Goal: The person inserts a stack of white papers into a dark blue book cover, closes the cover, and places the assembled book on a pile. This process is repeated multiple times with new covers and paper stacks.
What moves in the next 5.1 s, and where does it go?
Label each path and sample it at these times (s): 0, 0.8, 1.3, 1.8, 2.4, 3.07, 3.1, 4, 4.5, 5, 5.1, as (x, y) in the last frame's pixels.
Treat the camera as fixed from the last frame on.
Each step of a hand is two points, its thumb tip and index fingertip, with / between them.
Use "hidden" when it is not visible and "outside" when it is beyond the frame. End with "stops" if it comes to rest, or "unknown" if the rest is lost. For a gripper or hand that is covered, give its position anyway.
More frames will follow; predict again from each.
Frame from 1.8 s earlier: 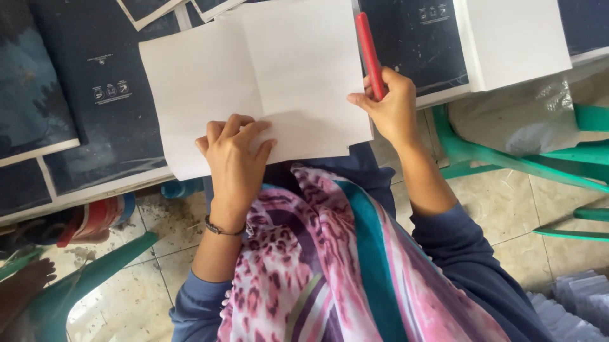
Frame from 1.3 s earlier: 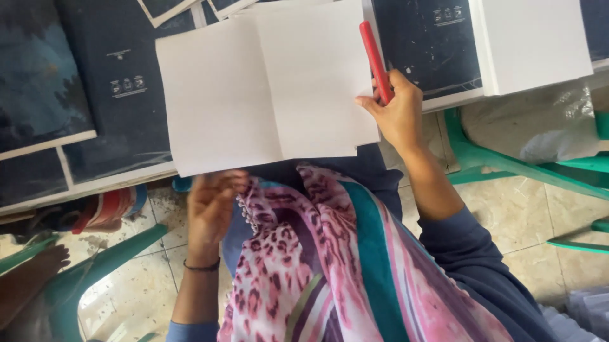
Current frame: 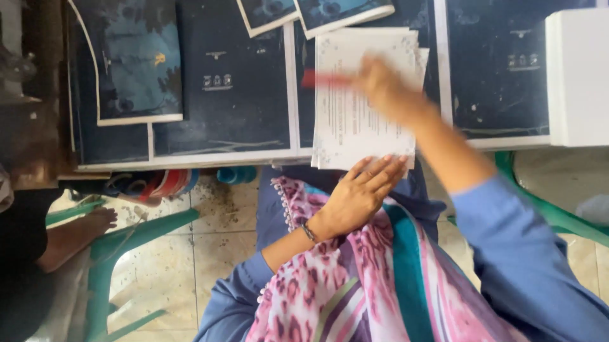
red folding stick: (362, 84) (429, 71) (396, 96) (446, 124) outside (569, 113) (550, 107) (468, 100) (457, 101) (439, 109) (432, 127)
dark blue cover with white inside: (266, 13) (269, 1) (267, 60) (348, 93) (348, 99) (348, 99) (348, 99) (353, 101) (353, 97) (383, 93) (382, 94)
white paper insert: (585, 76) (585, 76) (585, 76) (585, 76) (600, 84) (472, 101) (453, 101) (406, 99) (399, 99) hidden hidden
left hand: (382, 187)/(404, 170) (237, 14)/(241, 12) (269, 89)/(284, 78) (247, 153)/(255, 143) (251, 150)/(251, 140) (354, 141)/(353, 119) (361, 143)/(358, 119) (348, 143)/(351, 126) (292, 191)/(296, 159) (385, 149)/(382, 107) (388, 151)/(382, 107)
right hand: (348, 89)/(339, 73) (436, 81)/(430, 58) (372, 133)/(382, 92) (438, 147)/(456, 121) outside (516, 114)/(545, 100) (496, 116)/(523, 103) (432, 121)/(453, 114) (425, 123)/(446, 119) (414, 132)/(427, 132) (405, 153)/(427, 138)

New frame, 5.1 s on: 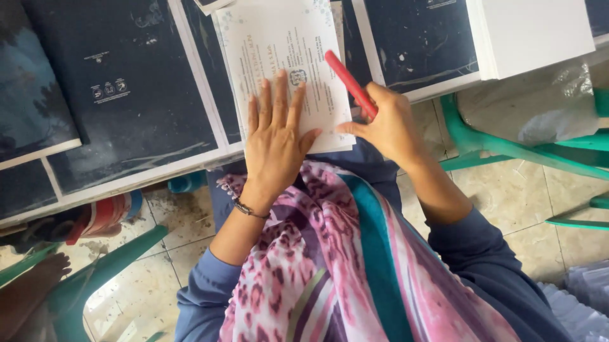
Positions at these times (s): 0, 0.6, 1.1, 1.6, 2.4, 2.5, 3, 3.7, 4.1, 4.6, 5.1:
red folding stick: (360, 93) (271, 109) (324, 48) (363, 30) (389, 37) (407, 39) outside (578, 63) (425, 58) (397, 61) (382, 55)
dark blue cover with white inside: (284, 76) (272, 82) (244, 86) (244, 86) (244, 86) hidden hidden hidden hidden hidden hidden
dark blue cover with white inside: outside outside outside outside (302, 76) (279, 64) (261, 83) (261, 83) (259, 82) (263, 82) (258, 81)
white paper insert: (539, 34) (539, 34) (539, 34) (539, 34) (539, 34) (539, 34) (545, 6) (528, 3) (324, 73) (280, 79) (302, 65)
left hand: (321, 129)/(302, 84) (323, 171)/(341, 156) (201, 65)/(206, 56) (201, 11)/(210, 15) (235, 136)/(230, 131) (184, 147)/(177, 145) (169, 178)/(167, 184) (208, 135)/(211, 126) (280, 130)/(278, 109) (273, 136)/(267, 118) (269, 136)/(272, 124)
right hand: (340, 126)/(358, 106) (263, 100)/(237, 103) (323, 55)/(291, 36) (373, 43)/(364, 20) (378, 79)/(373, 51) (391, 81)/(399, 47) (501, 22)/(520, 18) (573, 0)/(591, 17) (383, 78)/(399, 59) (362, 81)/(376, 69) (352, 87)/(371, 71)

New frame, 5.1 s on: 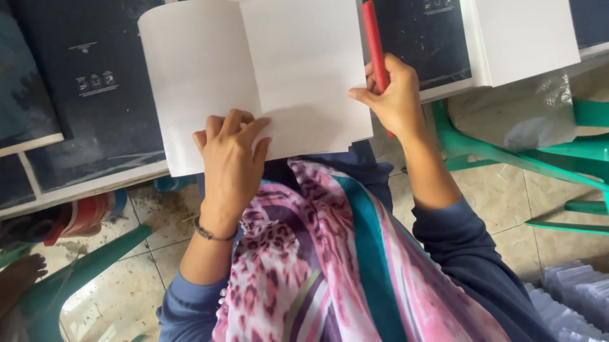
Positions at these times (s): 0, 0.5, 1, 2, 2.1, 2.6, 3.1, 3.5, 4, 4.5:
red folding stick: (378, 63) (357, 62) (355, 94) (258, 68) (274, 129) (328, 88) (392, 64) (412, 76) (276, 153) (365, 109)
dark blue cover with white inside: (255, 84) (246, 87) (285, 73) (259, 78) (251, 75) (275, 70) (275, 70) (275, 70) (275, 70) hidden
dark blue cover with white inside: outside outside outside outside outside outside outside outside (213, 69) (246, 83)
white paper insert: (309, 76) (296, 79) hidden hidden hidden hidden hidden hidden hidden hidden
left hand: (265, 139)/(269, 127) (209, 178)/(183, 137) (318, 137)/(317, 97) (327, 166)/(344, 142) (333, 175)/(341, 154) outside outside outside (245, 149)/(232, 131) (160, 173)/(161, 146)
right hand: (347, 92)/(367, 78) (330, 98)/(353, 84) (334, 129)/(352, 105) (231, 78)/(249, 72) (250, 126)/(231, 119) (333, 88)/(306, 68) (399, 74)/(394, 52) (419, 64)/(395, 56) (269, 154)/(258, 137) (363, 125)/(370, 106)

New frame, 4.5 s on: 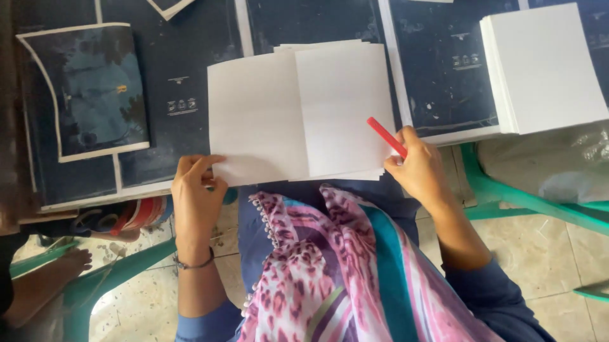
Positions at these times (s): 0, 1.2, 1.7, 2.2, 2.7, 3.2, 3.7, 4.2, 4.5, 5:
red folding stick: (397, 146) (498, 111) (423, 116) (417, 112) (403, 108) (401, 117) (375, 115) (312, 88) (369, 70) (421, 100)
dark blue cover with white inside: (300, 114) (300, 113) (300, 114) (300, 113) (297, 117) (328, 111) (331, 110) stops
dark blue cover with white inside: (90, 91) (90, 91) (90, 91) (90, 91) (90, 91) (90, 91) (90, 91) (90, 91) (90, 91) (106, 108)
white paper insert: (548, 67) (417, 101) (352, 108) (350, 108) (344, 113) hidden hidden hidden hidden hidden
left hand: (217, 181)/(222, 159) (311, 150)/(308, 130) (307, 159)/(303, 144) (304, 160)/(303, 142) (262, 213)/(270, 191) (327, 156)/(324, 133) (364, 197)/(374, 176) (352, 203)/(368, 179) (199, 160)/(204, 149) (74, 147)/(63, 153)
right hand: (394, 159)/(402, 144) (456, 114)/(476, 98) (391, 119)/(403, 110) (382, 126)/(401, 116) (377, 130)/(397, 124) (382, 116)/(385, 130) (371, 129)/(356, 113) (309, 96)/(282, 86) (365, 77)/(361, 64) (423, 91)/(415, 80)

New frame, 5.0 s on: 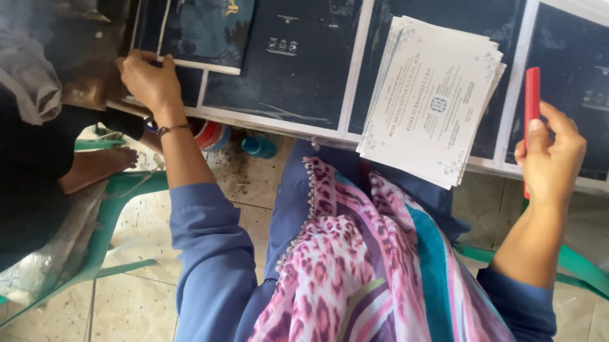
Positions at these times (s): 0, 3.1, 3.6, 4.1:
red folding stick: (531, 128) outside (554, 131) (534, 127)
dark blue cover with white inside: (205, 28) (411, 100) (392, 99) (390, 97)
white paper insert: hidden outside (476, 98) (470, 97)
left hand: (167, 56)/(157, 58) (377, 122)/(382, 107) (387, 142)/(393, 120) (383, 141)/(387, 125)
right hand: (540, 120)/(534, 105) outside (508, 125)/(534, 107) (495, 123)/(517, 105)

